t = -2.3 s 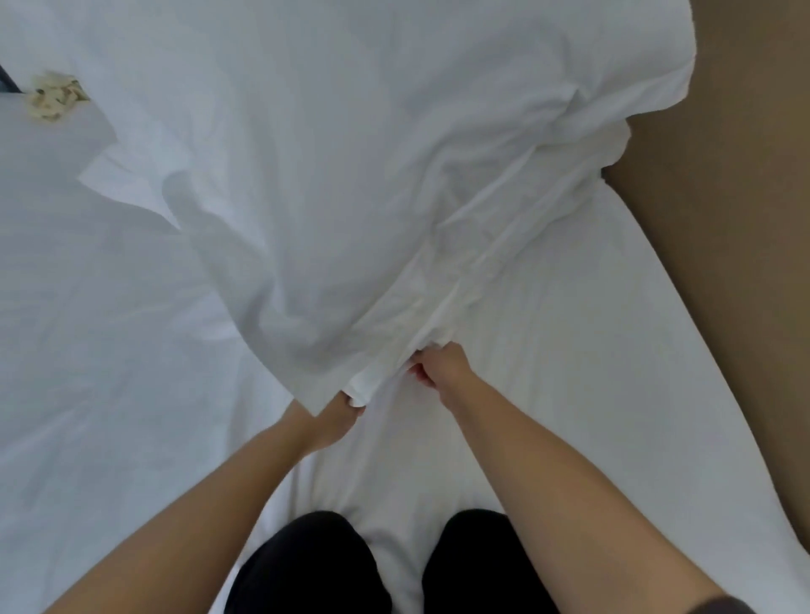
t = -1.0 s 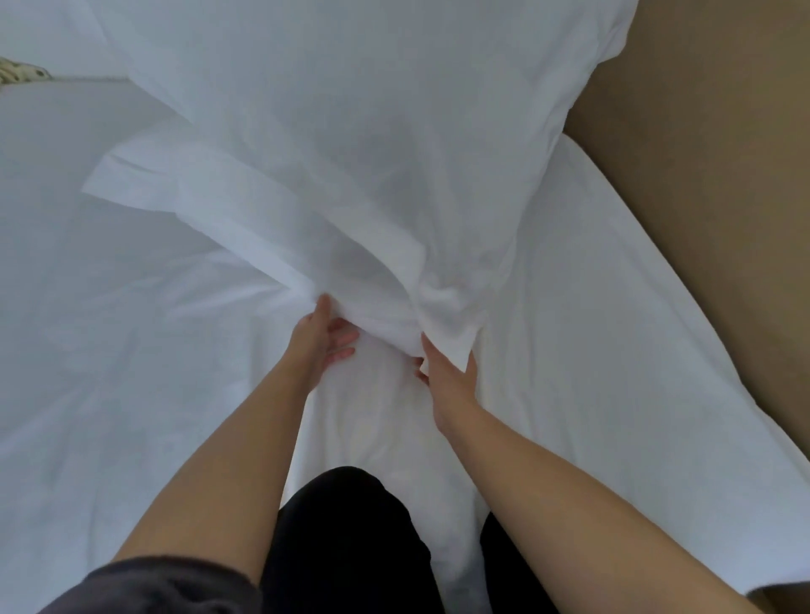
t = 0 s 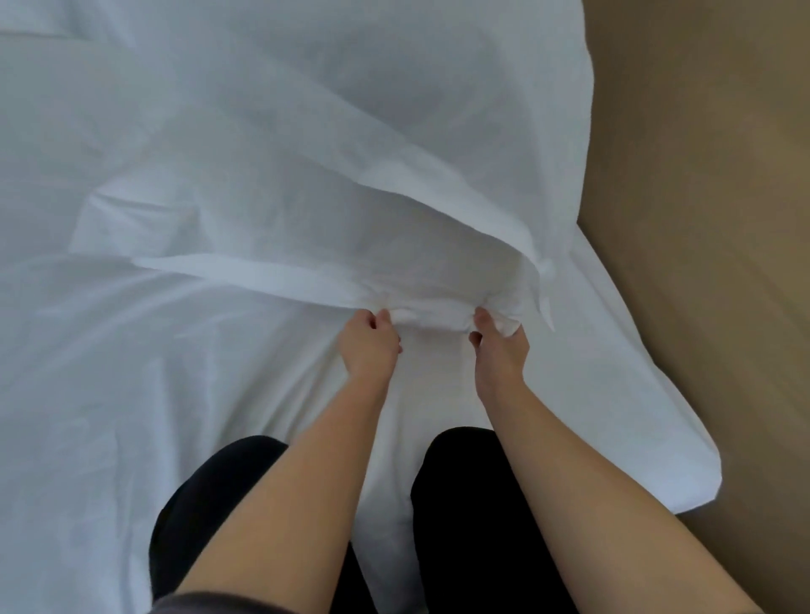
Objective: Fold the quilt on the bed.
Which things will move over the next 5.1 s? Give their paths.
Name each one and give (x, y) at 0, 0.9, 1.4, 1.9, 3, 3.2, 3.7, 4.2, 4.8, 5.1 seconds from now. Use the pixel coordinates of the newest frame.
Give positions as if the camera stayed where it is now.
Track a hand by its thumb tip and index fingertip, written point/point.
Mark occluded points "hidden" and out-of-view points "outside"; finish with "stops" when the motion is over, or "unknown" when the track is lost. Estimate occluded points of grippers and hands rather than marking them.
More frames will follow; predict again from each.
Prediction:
white pillow: (392, 89) (372, 74) (375, 66) (484, 55) (653, 109) stops
white pillow: (329, 241) (336, 257) (343, 255) (417, 238) (532, 87) stops
folded white quilt: hidden hidden hidden hidden (325, 196) (325, 196) (325, 196) (325, 196) (333, 189) (334, 168)
left hand: (376, 312)/(387, 331) (276, 285)/(216, 287) (274, 286)/(276, 296) (421, 310)/(433, 331) (557, 396)/(533, 363) (534, 441)/(488, 389) (363, 423)/(358, 379) (232, 255)/(224, 229) (292, 178)/(256, 180) (312, 169)/(277, 185)
right hand: (476, 312)/(488, 303) (458, 323)/(478, 319) (435, 316)/(429, 321) (522, 296)/(520, 300) (591, 332)/(589, 326) (540, 393)/(547, 355) (398, 450)/(403, 390) (294, 353)/(296, 301) (274, 156)/(259, 124) (257, 170)/(249, 160)

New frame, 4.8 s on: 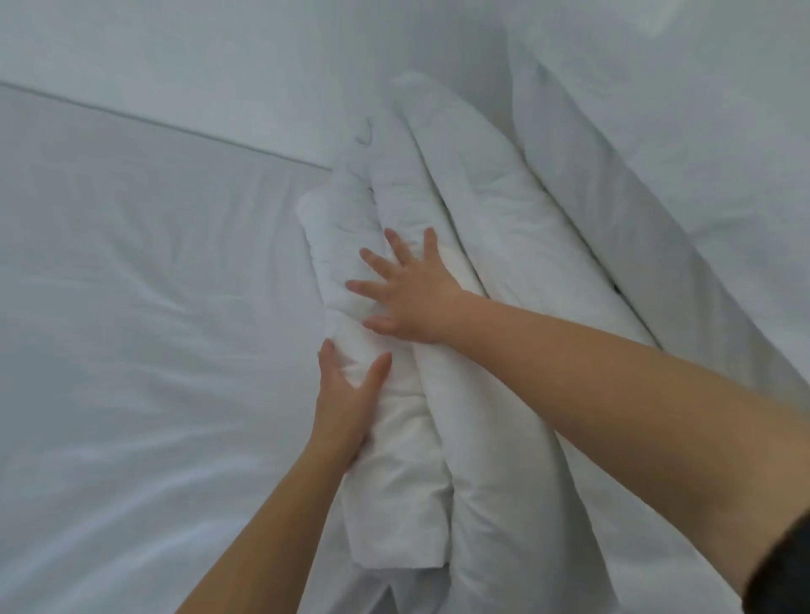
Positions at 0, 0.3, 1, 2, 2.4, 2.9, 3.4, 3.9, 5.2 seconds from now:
folded white quilt: (424, 367) (415, 331) (505, 311) (504, 350) (514, 351) (529, 350) (515, 350) (526, 330) (526, 330)
left hand: (385, 353)/(329, 334) (409, 345)/(343, 333) (542, 326)/(469, 319) (498, 417)/(415, 393) (412, 475)/(473, 425) (516, 491)/(527, 470) (498, 474)/(555, 432) (456, 476)/(498, 411) outside
right hand: (363, 318)/(349, 276) (322, 312)/(310, 293) (451, 315)/(436, 300) (461, 369)/(449, 347) (604, 549)/(550, 447) (665, 496)/(632, 516) (593, 517)/(552, 429) (550, 508)/(568, 405) outside

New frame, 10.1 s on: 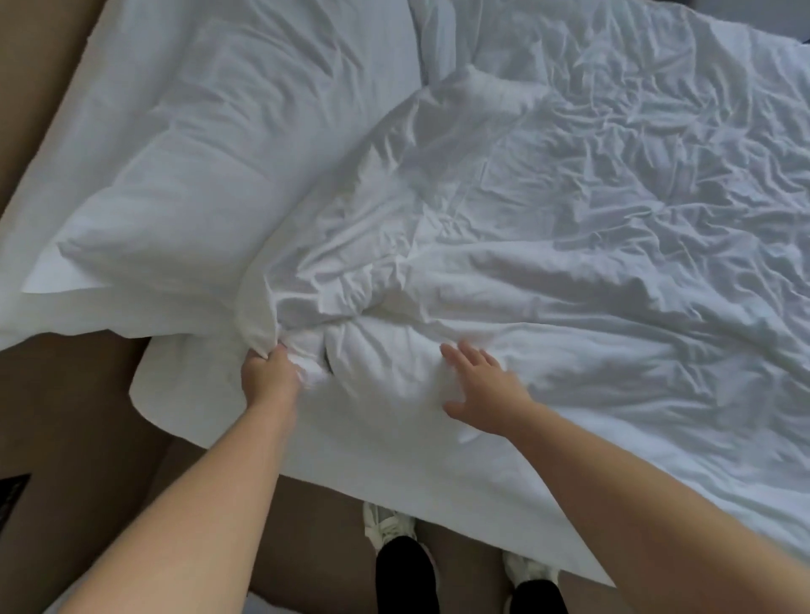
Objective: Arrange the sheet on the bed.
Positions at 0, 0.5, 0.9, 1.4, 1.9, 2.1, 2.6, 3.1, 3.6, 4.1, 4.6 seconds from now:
large wrinkled white quilt: (582, 241) (571, 244) (552, 277) (535, 307) (558, 333) (531, 351) (590, 381) (585, 384) (617, 406) (669, 411) outside
left hand: (278, 345)/(275, 343) (185, 294)/(151, 315) (217, 412)/(167, 365) (169, 425)/(147, 443) (404, 539)/(399, 531) (412, 516)/(427, 460) (434, 488)/(438, 496) (461, 531)/(467, 466) (450, 559)/(476, 547) outside/(502, 549) outside/(767, 582)
right hand: (445, 402)/(444, 342) (423, 388)/(427, 338) (412, 425)/(409, 375) (436, 462)/(424, 398) (544, 559)/(531, 506) (574, 515)/(552, 460) (626, 517)/(616, 507) (580, 558)/(577, 484) (616, 598)/(597, 580) outside/(628, 578) outside

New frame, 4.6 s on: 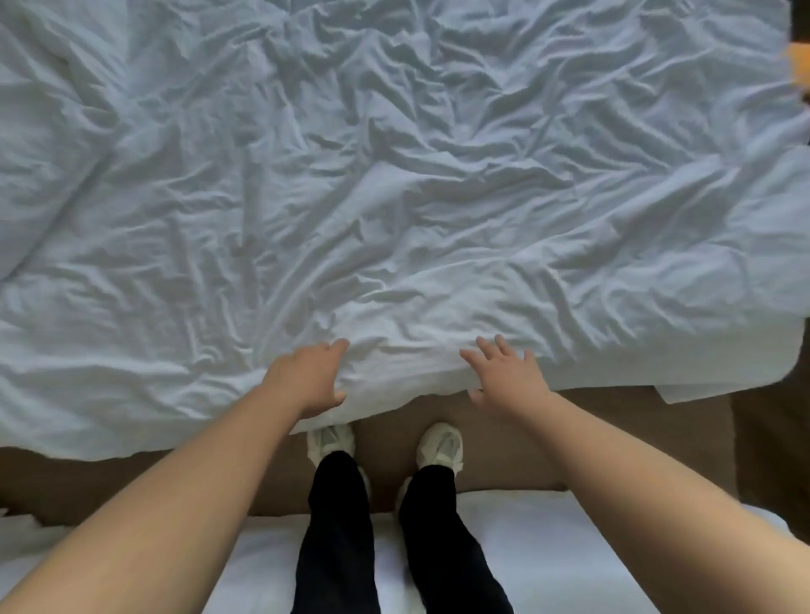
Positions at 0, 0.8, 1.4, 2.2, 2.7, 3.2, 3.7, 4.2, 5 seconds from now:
large wrinkled white quilt: (392, 177) (536, 191) (561, 166) (604, 199) (643, 203) (670, 204) (668, 198) (721, 172) (689, 125)
left hand: (346, 384)/(348, 332) (530, 367)/(536, 312) (544, 298)/(542, 299) (599, 305)/(624, 270) (638, 359)/(641, 367) (632, 328)/(636, 336) (635, 316)/(633, 321) (660, 319)/(655, 325) (619, 289)/(602, 295)
right hand: (470, 385)/(461, 344) (648, 342)/(624, 288) (697, 276)/(688, 275) (779, 300)/(778, 304) outside outside outside outside outside

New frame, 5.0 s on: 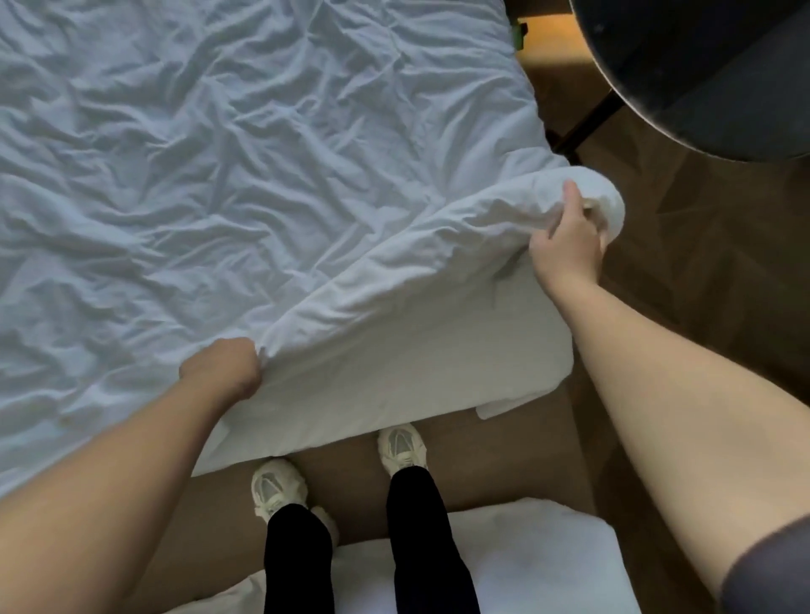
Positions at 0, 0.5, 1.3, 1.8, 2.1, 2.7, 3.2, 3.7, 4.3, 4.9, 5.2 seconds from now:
large wrinkled white quilt: (266, 165) (300, 178) (257, 47) (252, 109) (252, 109) (6, 224) outside outside outside outside outside
left hand: (248, 354)/(248, 360) (233, 336)/(242, 342) (178, 210)/(182, 212) (278, 272)/(268, 230) (198, 322)/(187, 277) (19, 456)/(2, 391) outside outside outside outside outside
right hand: (548, 229)/(570, 181) (566, 233)/(568, 223) (578, 168)/(572, 165) (431, 227)/(434, 194) (358, 247)/(349, 211) (118, 379)/(68, 343) (47, 358)/(39, 351) outside outside outside outside

